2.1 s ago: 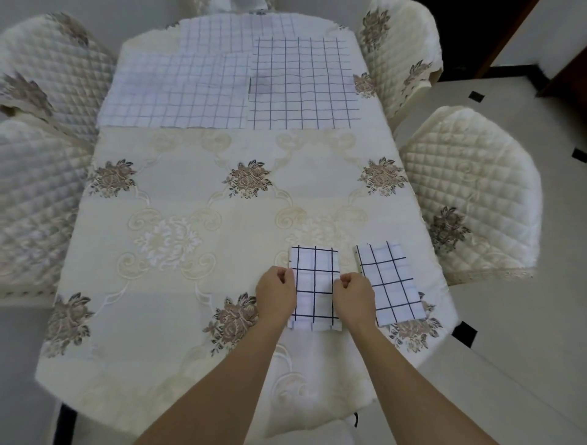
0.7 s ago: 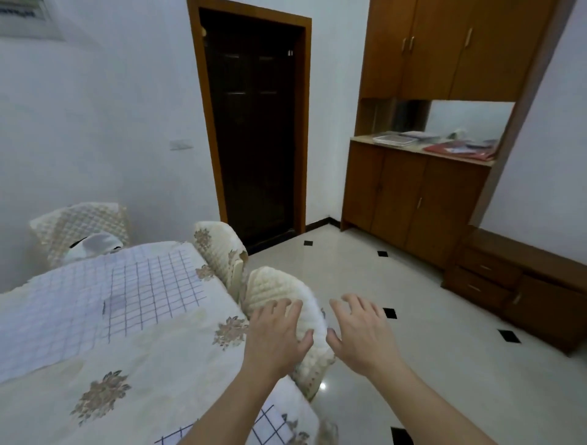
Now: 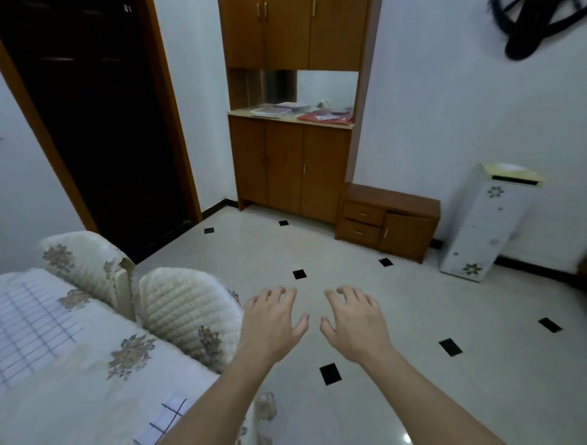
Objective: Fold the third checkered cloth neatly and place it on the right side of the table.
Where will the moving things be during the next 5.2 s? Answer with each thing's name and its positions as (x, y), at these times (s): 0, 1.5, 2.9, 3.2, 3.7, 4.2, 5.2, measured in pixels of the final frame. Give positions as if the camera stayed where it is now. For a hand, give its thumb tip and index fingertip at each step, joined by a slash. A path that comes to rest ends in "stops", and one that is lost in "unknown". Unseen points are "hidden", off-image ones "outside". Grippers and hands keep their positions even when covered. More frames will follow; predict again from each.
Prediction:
white cloth with black checks: (32, 328) (32, 328) (32, 328) (32, 328) (32, 328) (32, 328) outside
left hand: (307, 316)/(292, 297) (270, 201)/(259, 202) (126, 186)/(112, 191) (81, 206)/(66, 213) (18, 262)/outside (60, 297)/(41, 315) (70, 325)/(44, 333)
right hand: (325, 322)/(332, 306) (279, 202)/(277, 196) (130, 187)/(121, 186) (81, 203)/(68, 202) (21, 255)/(2, 261) (41, 282)/(24, 293) (33, 293)/(27, 301)

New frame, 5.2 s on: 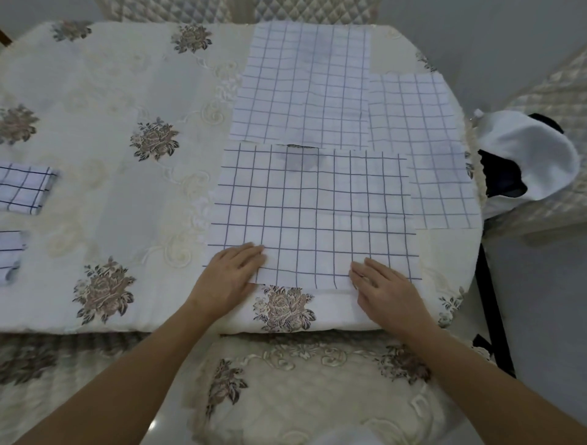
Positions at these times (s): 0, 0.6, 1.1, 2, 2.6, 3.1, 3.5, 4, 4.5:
white cloth with black checks: (314, 217) (335, 260) (335, 261) (330, 251) (329, 254) (329, 254) (329, 254) (329, 254) (345, 270)
left hand: (251, 285)/(260, 258) (245, 317)/(255, 307) (240, 267)/(245, 269) (288, 245)/(283, 224) (287, 262)/(276, 234) (297, 263)/(282, 231) (265, 255)/(249, 228) (372, 237)/(376, 221) (421, 246)/(441, 240)
right hand: (364, 288)/(354, 274) (415, 335)/(411, 321) (407, 243)/(406, 248) (376, 219)/(380, 206) (386, 245)/(396, 216) (369, 244)/(392, 215) (388, 251)/(402, 222) (442, 252)/(452, 239) (428, 254)/(446, 258)

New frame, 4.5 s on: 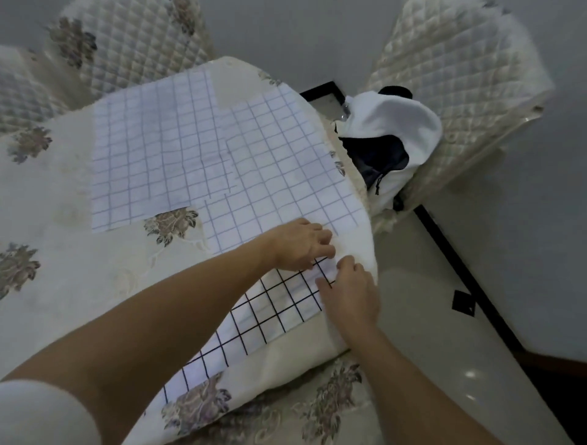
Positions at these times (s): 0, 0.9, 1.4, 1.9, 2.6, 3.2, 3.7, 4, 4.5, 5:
white cloth with black checks: (252, 323) (242, 316) (183, 343) (191, 329) (203, 329) stops
left hand: (312, 268)/(330, 253) (303, 242)/(309, 242) (199, 272)/(206, 277) (117, 343)/(121, 347) (109, 374)/(115, 371) (169, 340)/(156, 311) (167, 340)/(137, 320) (186, 333)/(168, 307) (167, 349)/(140, 323) (130, 363)/(122, 336)
right hand: (319, 275)/(339, 270) (322, 263)/(329, 282) (214, 312)/(219, 305) (147, 395)/(147, 372) (123, 429)/(141, 396) (169, 333)/(172, 302) (196, 318)/(203, 276) (198, 317)/(205, 277) (189, 343)/(198, 297) (190, 334)/(208, 287)

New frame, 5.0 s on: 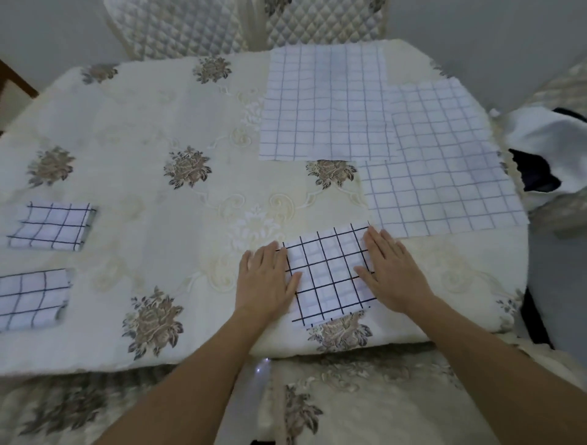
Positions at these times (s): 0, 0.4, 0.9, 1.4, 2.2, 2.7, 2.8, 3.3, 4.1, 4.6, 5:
white cloth with black checks: (328, 274) (328, 274) (329, 285) (333, 285) (346, 258) (333, 263) (330, 269) (326, 271) (323, 275) stops
left hand: (296, 273)/(282, 251) (336, 255)/(351, 246) (376, 258)/(388, 257) (377, 257)/(383, 253) (345, 308)/(361, 302) (331, 307)/(351, 294) (306, 301)/(320, 284) (290, 315)/(301, 286) (308, 278)/(302, 253) (323, 276)/(310, 243) (318, 271)/(298, 244)
right hand: (359, 266)/(369, 234) (398, 279)/(409, 267) (386, 275)/(402, 275) (386, 271)/(392, 271) (403, 263)/(409, 282) (373, 260)/(371, 254) (364, 264)/(363, 255) (314, 298)/(318, 281) (323, 282)/(320, 276) (298, 270)/(299, 240) (324, 266)/(331, 233)

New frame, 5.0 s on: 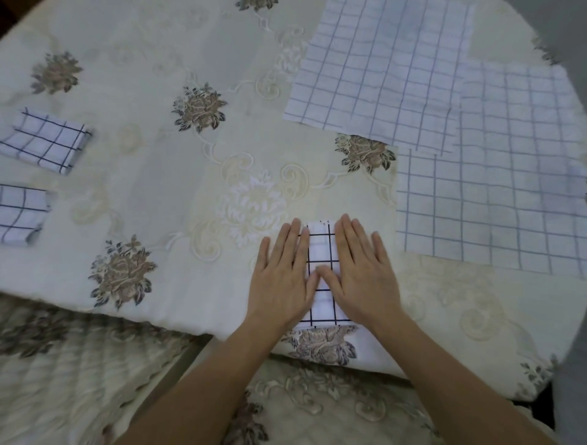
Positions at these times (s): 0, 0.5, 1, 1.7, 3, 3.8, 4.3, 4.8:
white cloth with black checks: (321, 273) (321, 273) (321, 273) (324, 272) (321, 268) (319, 286) (306, 308) (200, 433)
left hand: (315, 267)/(301, 229) (327, 289)/(312, 246) (325, 297)/(302, 246) (312, 301)/(300, 259) (269, 257)/(283, 262) (273, 245)/(271, 284) (250, 279)/(249, 327) outside
right hand: (324, 263)/(344, 226) (328, 261)/(348, 226) (329, 286)/(349, 245) (351, 268)/(362, 262) (345, 258)/(334, 252) (373, 274)/(359, 319) (360, 293)/(352, 337) (226, 405)/outside

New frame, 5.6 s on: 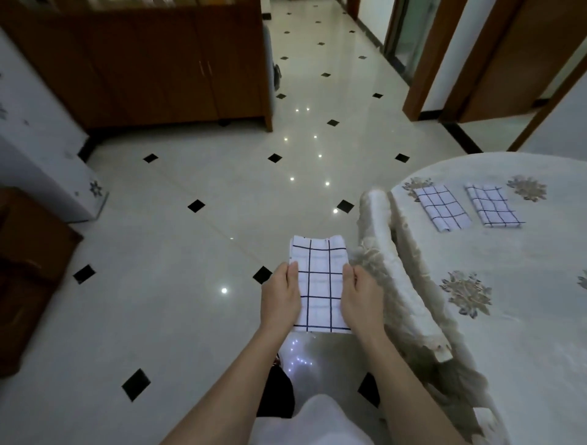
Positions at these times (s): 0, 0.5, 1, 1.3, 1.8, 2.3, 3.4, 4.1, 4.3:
white cloth with black checks: (319, 284) (271, 184) (280, 138) (306, 104) (344, 86) (383, 60) (542, 79) outside (583, 152)
left hand: (293, 264)/(293, 286) (251, 172)/(249, 186) (265, 127)/(263, 138) (293, 94)/(291, 106) (335, 75)/(331, 83) (378, 52)/(372, 58) (546, 68)/(537, 74) outside outside
right hand: (347, 266)/(344, 289) (294, 173)/(291, 186) (298, 131)/(296, 142) (323, 98)/(320, 108) (361, 84)/(357, 91) (400, 59)/(394, 64) (561, 83)/(545, 87) outside/(581, 142) (579, 160)/(568, 152)

